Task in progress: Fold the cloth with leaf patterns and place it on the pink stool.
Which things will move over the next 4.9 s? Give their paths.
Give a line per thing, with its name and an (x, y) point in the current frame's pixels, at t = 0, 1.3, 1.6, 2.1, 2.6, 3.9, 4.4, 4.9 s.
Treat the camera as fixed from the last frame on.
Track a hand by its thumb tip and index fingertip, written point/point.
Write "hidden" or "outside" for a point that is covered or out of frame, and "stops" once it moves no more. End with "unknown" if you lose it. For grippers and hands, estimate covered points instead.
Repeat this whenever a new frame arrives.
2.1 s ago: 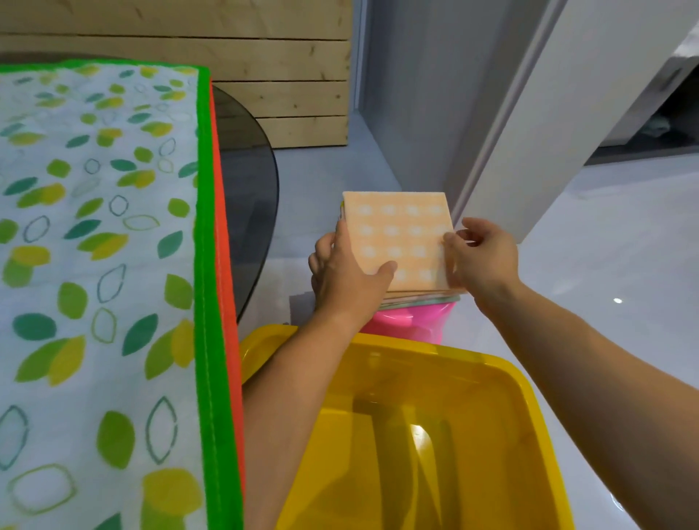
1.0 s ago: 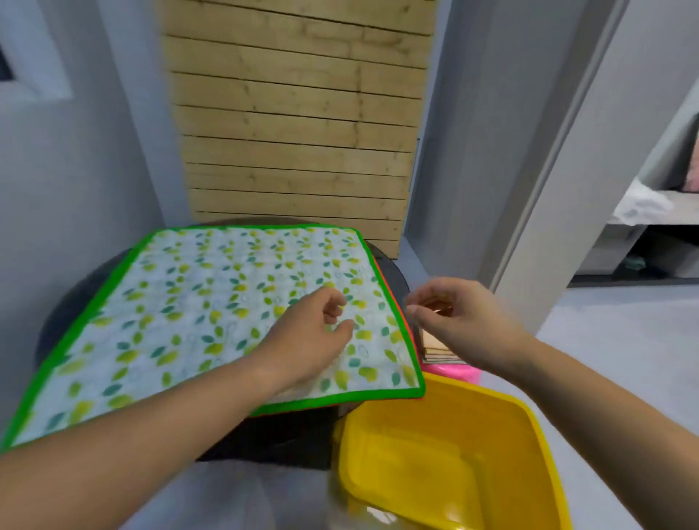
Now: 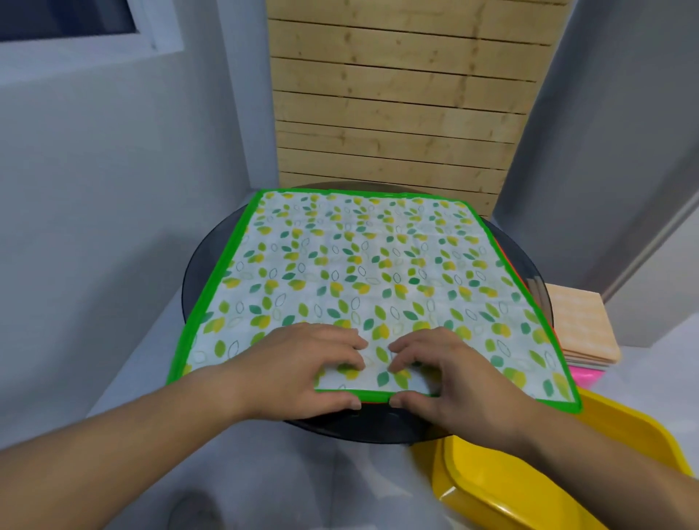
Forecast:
leaf-patterned cloth with green trim: (366, 273) (366, 280) (366, 280) (366, 252) (381, 270) (361, 292) (361, 294) (366, 287)
left hand: (361, 400)/(367, 364) (355, 443)/(366, 404) (358, 422)/(366, 382) (350, 285)/(347, 288) (348, 212)/(342, 218) (345, 235)/(347, 234) stops
right hand: (389, 408)/(387, 373) (393, 447)/(396, 420) (394, 417)/(404, 413) (400, 287)/(411, 289) (396, 220)/(406, 223) (387, 207)/(399, 199) (381, 205)/(401, 207) (384, 184)/(396, 190)

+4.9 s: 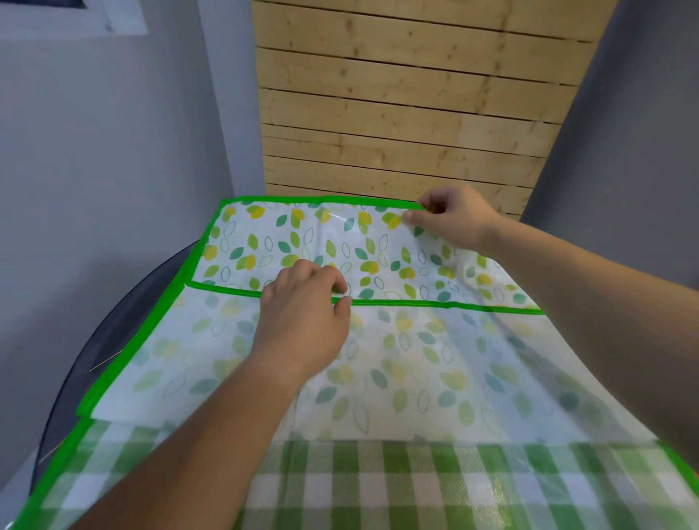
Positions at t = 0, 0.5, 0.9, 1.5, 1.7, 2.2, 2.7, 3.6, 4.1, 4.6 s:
leaf-patterned cloth with green trim: (366, 322) (385, 315) (407, 368) (387, 379) (387, 385) (376, 372) (394, 367) (376, 371) (376, 369) (386, 369)
left hand: (345, 289)/(345, 284) (377, 292)/(347, 314) (431, 430)/(398, 355) (356, 447)/(365, 363) (356, 460)/(365, 371) (357, 461)/(365, 377) (378, 355)/(383, 291) (321, 334)/(315, 279) (370, 363)/(364, 307) (368, 352)/(354, 308)
right hand: (403, 214)/(418, 222) (438, 205)/(443, 218) (455, 331)/(459, 331) (456, 451)/(465, 466) (458, 462)/(463, 477) (407, 354)/(400, 319) (407, 354)/(402, 309) (407, 355)/(400, 309) (455, 351)/(482, 306) (510, 346)/(560, 308)

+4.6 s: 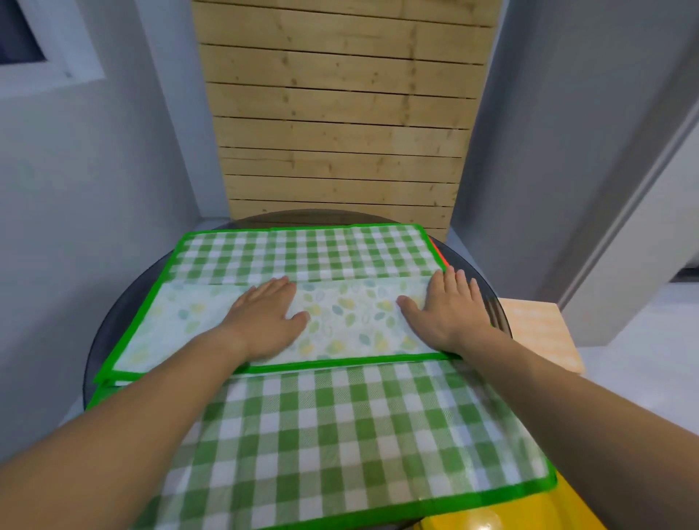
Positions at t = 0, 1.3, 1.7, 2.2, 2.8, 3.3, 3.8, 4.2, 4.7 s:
leaf-patterned cloth with green trim: (322, 322) (313, 354) (309, 362) (308, 367) (310, 366) (310, 315) (318, 301) (327, 328) (318, 324)
left hand: (306, 309)/(297, 284) (292, 399)/(285, 344) (321, 466)/(324, 385) (320, 464)/(323, 386) (315, 431)/(322, 391) (221, 291)/(271, 324) (272, 330)/(265, 344) (288, 371)/(264, 355) (322, 383)/(304, 343)
right hand: (402, 294)/(441, 268) (349, 408)/(342, 365) outside/(342, 499) outside/(348, 510) (344, 518)/(352, 503) (349, 278)/(355, 294) (361, 303)/(379, 284) (379, 350)/(387, 303) (331, 383)/(361, 339)

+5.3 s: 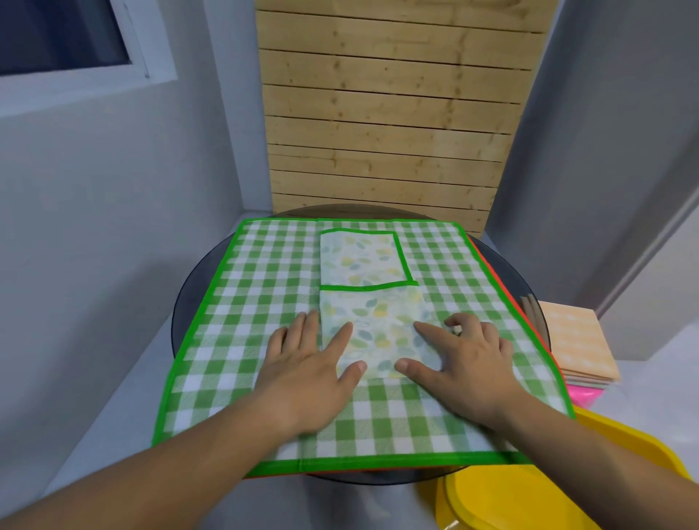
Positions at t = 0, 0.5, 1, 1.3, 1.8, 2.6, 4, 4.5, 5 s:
leaf-patterned cloth with green trim: (369, 303) (373, 303) (372, 304) (372, 303) (369, 295) (378, 281) (373, 310) stops
left hand: (362, 356)/(348, 314) (352, 364)/(356, 320) (360, 378)/(359, 325) (362, 376)/(358, 325) (364, 395)/(360, 318) (355, 307)/(351, 289) (371, 332)/(346, 287) (367, 344)/(352, 304) (338, 342)/(337, 303)
right hand: (400, 357)/(417, 319) (437, 352)/(427, 331) (415, 377)/(413, 357) (415, 372)/(417, 363) (433, 311)/(423, 317) (413, 271)/(420, 263) (383, 337)/(398, 307) (387, 340)/(397, 303) (424, 344)/(414, 308)

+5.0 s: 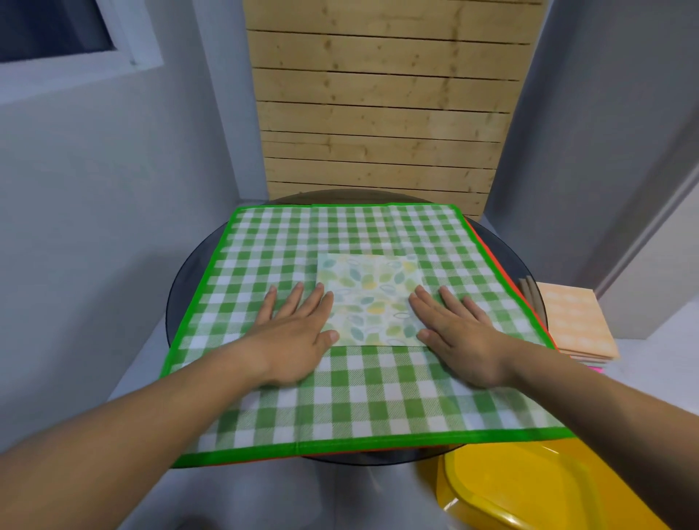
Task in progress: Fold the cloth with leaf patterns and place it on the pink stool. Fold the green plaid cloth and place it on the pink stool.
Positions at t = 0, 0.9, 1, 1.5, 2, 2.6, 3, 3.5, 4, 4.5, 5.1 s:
leaf-patterned cloth with green trim: (371, 298) (372, 306) (375, 307) (506, 286) (664, 345) (576, 310) (559, 312) (566, 313) (576, 309) stops
green plaid cloth: (306, 279) (306, 279) (306, 279) (306, 279) (306, 279) (306, 279) (306, 279) (306, 279) (306, 279) (306, 279) (355, 308)
left hand: (333, 327)/(332, 289) (329, 296)/(320, 287) (337, 297)/(327, 289) (455, 289)/(460, 263) (615, 336)/(597, 309) (570, 315)/(545, 296) (560, 319)/(527, 295) (571, 316)/(535, 294) (615, 280)/(583, 264) (396, 350)/(399, 322) (360, 466)/(371, 383)
right hand: (419, 327)/(409, 292) (417, 298)/(416, 283) (421, 300)/(417, 283) (583, 287)/(581, 256) outside (620, 311)/(621, 300) (587, 314)/(599, 303) (607, 315)/(613, 305) (678, 291)/(670, 282) (431, 349)/(421, 322) (384, 475)/(369, 408)

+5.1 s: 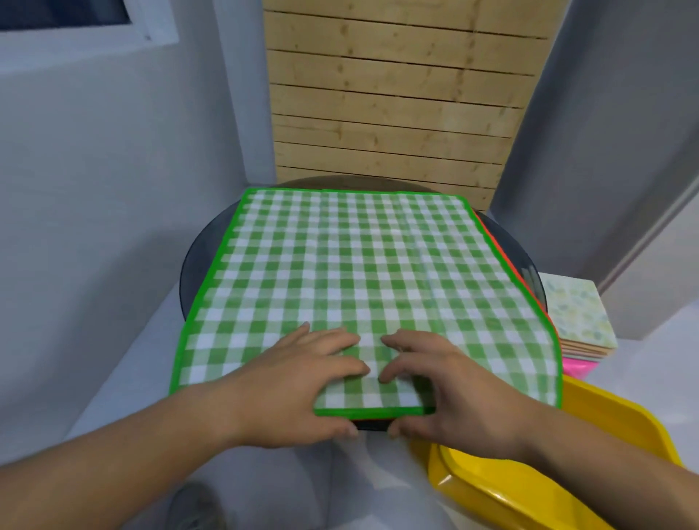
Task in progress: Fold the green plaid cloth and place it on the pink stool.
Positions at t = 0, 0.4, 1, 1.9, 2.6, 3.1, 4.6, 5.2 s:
green plaid cloth: (363, 286) (362, 282) (364, 273) (367, 261) (363, 266) (363, 267) (365, 256) (367, 269)
left hand: (364, 429)/(377, 356) (358, 427)/(374, 357) (363, 386)/(353, 379) (344, 217)/(335, 222) (349, 227)/(341, 232) (348, 224)/(341, 231) (357, 222)/(344, 231) (374, 273)/(376, 229)
right hand: (386, 438)/(374, 378) (384, 423)/(377, 378) (384, 373)/(391, 378) (396, 222)/(400, 229) (394, 234)/(391, 232) (394, 233)/(393, 231) (402, 161)/(409, 167) (431, 285)/(436, 284)

